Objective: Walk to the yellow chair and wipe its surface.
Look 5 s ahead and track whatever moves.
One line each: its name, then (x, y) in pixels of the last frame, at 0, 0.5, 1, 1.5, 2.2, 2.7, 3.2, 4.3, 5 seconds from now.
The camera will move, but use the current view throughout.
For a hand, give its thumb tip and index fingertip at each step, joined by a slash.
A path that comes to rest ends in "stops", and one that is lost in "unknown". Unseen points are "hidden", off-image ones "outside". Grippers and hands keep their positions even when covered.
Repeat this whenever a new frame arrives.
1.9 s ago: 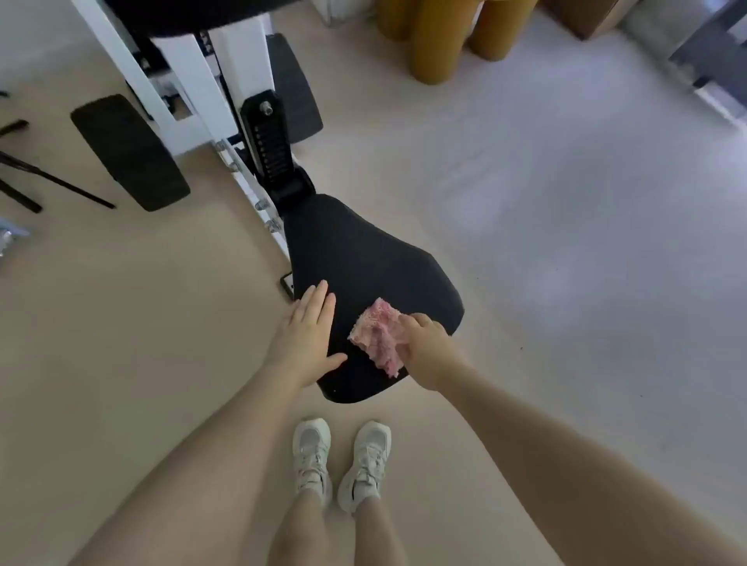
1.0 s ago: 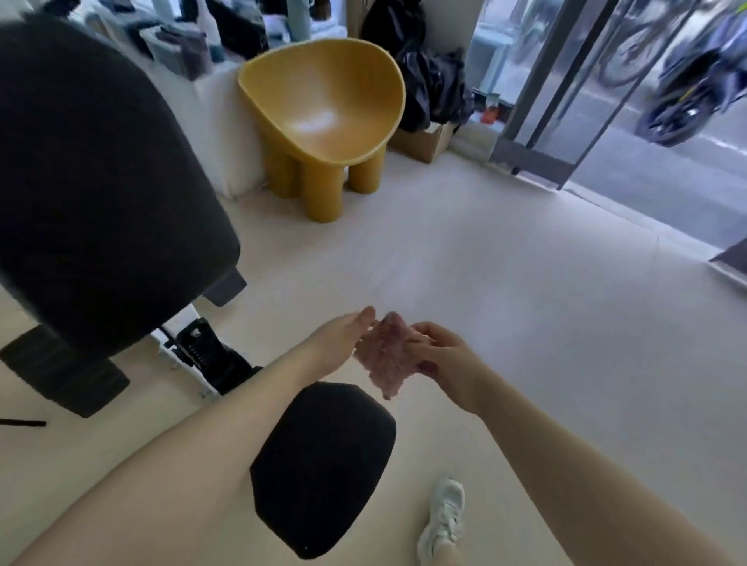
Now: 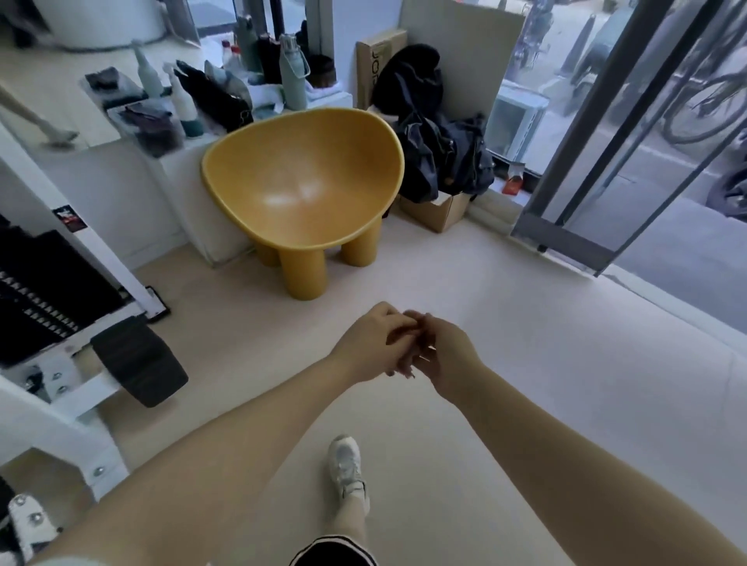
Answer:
small pink rag: (409, 354) (371, 203) (338, 171) (278, 188) (227, 201) (237, 214) (243, 217) (247, 222) (257, 229)
left hand: (414, 331)/(419, 325) (368, 180)/(367, 179) (302, 172)/(294, 173) (251, 193)/(234, 193) (239, 212)/(230, 201) (241, 216)/(230, 205) stops
right hand: (420, 321)/(400, 330) (367, 196)/(361, 194) (333, 165)/(331, 164) (273, 183)/(271, 184) (229, 199)/(222, 196) (243, 214)/(234, 211) (245, 217)/(236, 213) (249, 222)/(244, 222) (261, 227)/(251, 226)

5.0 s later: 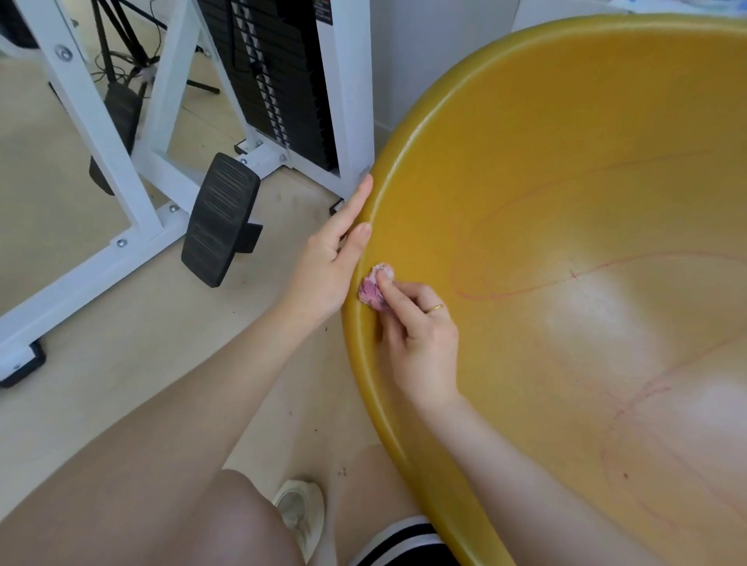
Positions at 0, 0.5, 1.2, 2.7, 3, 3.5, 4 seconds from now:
small pink rag: (373, 289) (473, 178) (497, 176) (435, 286) (484, 227) (436, 314) (483, 266)
left hand: (371, 221)/(370, 168) (374, 218)/(366, 169) (375, 217)/(365, 167) (411, 342)/(417, 230) (413, 347)/(416, 232) (416, 360)/(424, 250) (419, 362)/(433, 265)
right hand: (385, 298)/(375, 269) (492, 170)/(476, 172) (513, 192)/(492, 176) (448, 291)/(435, 286) (499, 232)/(471, 238) (448, 319)/(432, 318) (497, 273)/(475, 272)

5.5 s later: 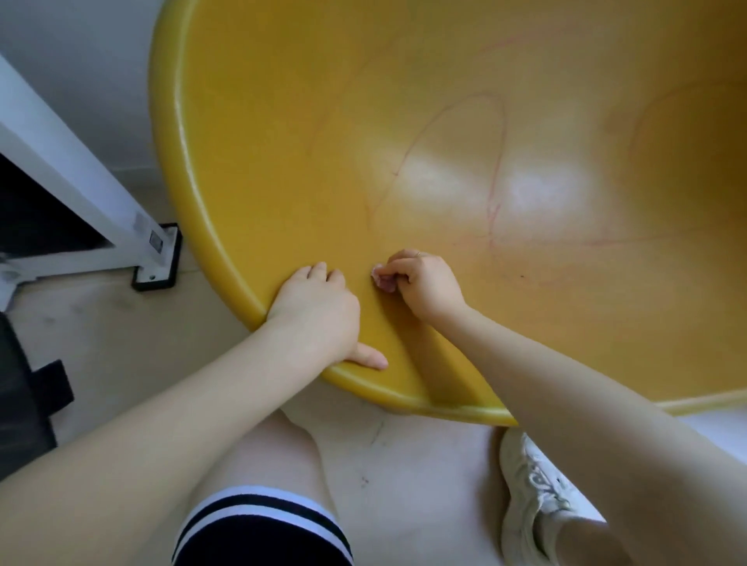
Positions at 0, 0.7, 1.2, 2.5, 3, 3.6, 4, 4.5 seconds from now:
small pink rag: (384, 279) (358, 323) (404, 337) (362, 278) (370, 191) (386, 252) (399, 245) (407, 235)
left hand: (389, 354)/(346, 277) (354, 384)/(335, 280) (328, 398)/(266, 328) (355, 301)/(323, 201) (356, 301)/(325, 202) (373, 311)/(343, 218) (372, 313)/(343, 220) (372, 309)/(351, 225)
right hand: (395, 272)/(379, 282) (379, 317)/(352, 312) (425, 331)/(401, 332) (378, 268)/(359, 276) (383, 185)/(363, 194) (390, 239)/(384, 255) (408, 241)/(399, 253) (421, 234)/(407, 238)

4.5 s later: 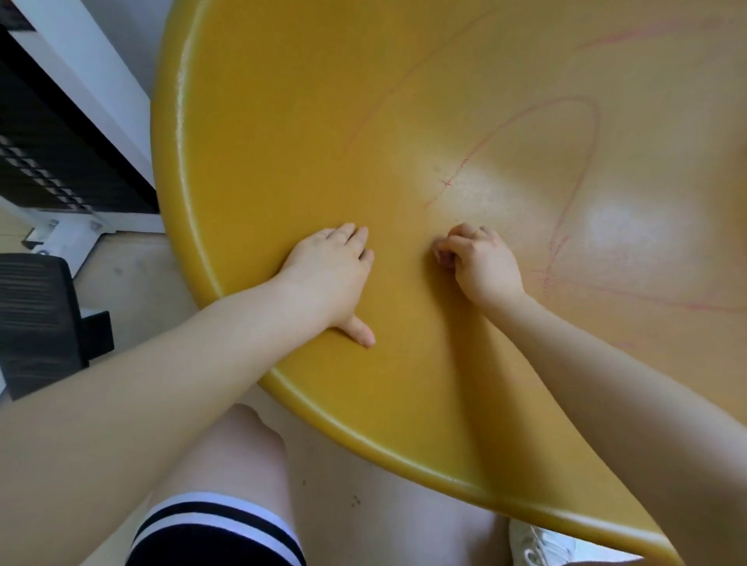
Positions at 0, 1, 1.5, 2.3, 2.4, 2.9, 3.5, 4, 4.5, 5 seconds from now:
small pink rag: (445, 254) (471, 223) (441, 321) (455, 345) (457, 310) (431, 383) (477, 300) (461, 394) (487, 398) (532, 333)
left hand: (379, 335)/(377, 235) (401, 336)/(402, 238) (403, 336)/(402, 238) (409, 337)/(415, 252) (411, 337)/(419, 257) (413, 393)/(428, 281) (411, 393)/(426, 282) (427, 404)/(439, 306) (457, 413)/(441, 299) (474, 404)/(452, 289)
right hand: (462, 256)/(444, 259) (481, 221)/(467, 229) (446, 316)/(442, 332) (467, 338)/(453, 354) (466, 302)/(458, 317) (443, 384)/(422, 381) (492, 305)/(475, 302) (469, 384)/(451, 388) (507, 404)/(474, 387) (547, 335)/(525, 329)

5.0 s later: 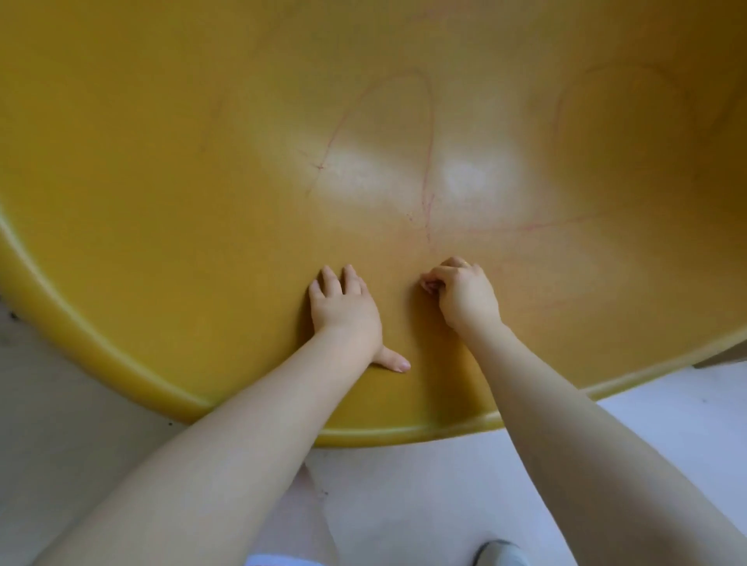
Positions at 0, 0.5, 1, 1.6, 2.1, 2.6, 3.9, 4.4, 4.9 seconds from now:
small pink rag: (431, 284) (434, 321) (424, 279) (395, 212) (408, 233) (432, 257) (456, 246) (476, 322) (486, 345)
left hand: (405, 359)/(355, 266) (414, 339)/(371, 255) (414, 339)/(372, 256) (409, 331)/(370, 252) (397, 283)/(375, 215) (399, 285)/(377, 214) (428, 338)/(407, 253) (433, 335)/(407, 264) (446, 349)/(421, 284)
right hand: (442, 281)/(424, 282) (456, 322)/(433, 326) (441, 273)/(425, 286) (412, 207)/(396, 215) (421, 229)/(408, 234) (450, 249)/(434, 261) (465, 240)/(457, 255) (479, 315)/(477, 335) (494, 334)/(483, 353)

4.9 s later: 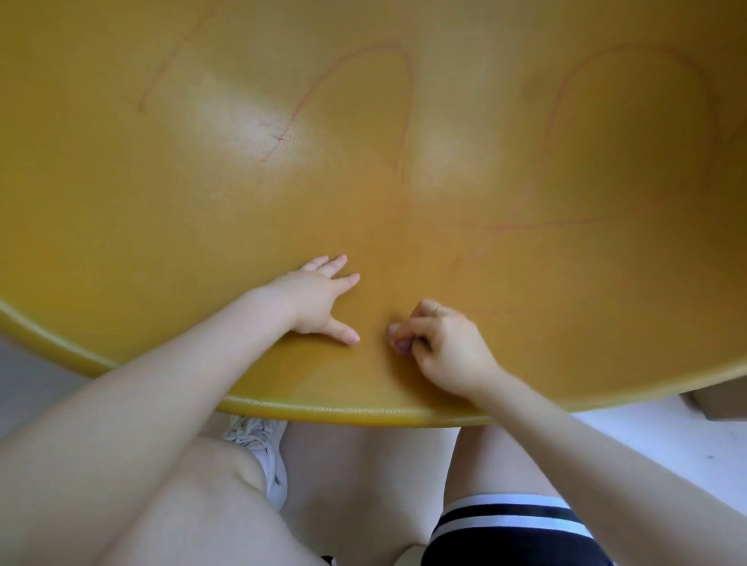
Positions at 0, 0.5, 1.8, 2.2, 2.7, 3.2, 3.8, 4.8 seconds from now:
small pink rag: (400, 341) (402, 337) (381, 377) (425, 340) (485, 288) (447, 313) (388, 360) (464, 231)
left hand: (360, 338)/(360, 269) (299, 329)/(318, 279) (299, 397)/(301, 316) (300, 400)/(300, 321) (324, 357)/(316, 286) (357, 350)/(367, 274) (367, 348)/(366, 276) (393, 315)/(386, 227)
right hand: (411, 331)/(397, 349) (420, 338)/(403, 337) (408, 377)/(385, 387) (446, 339)/(423, 337) (503, 291)/(489, 289) (467, 315)/(443, 320) (395, 349)/(380, 363) (482, 236)/(466, 235)

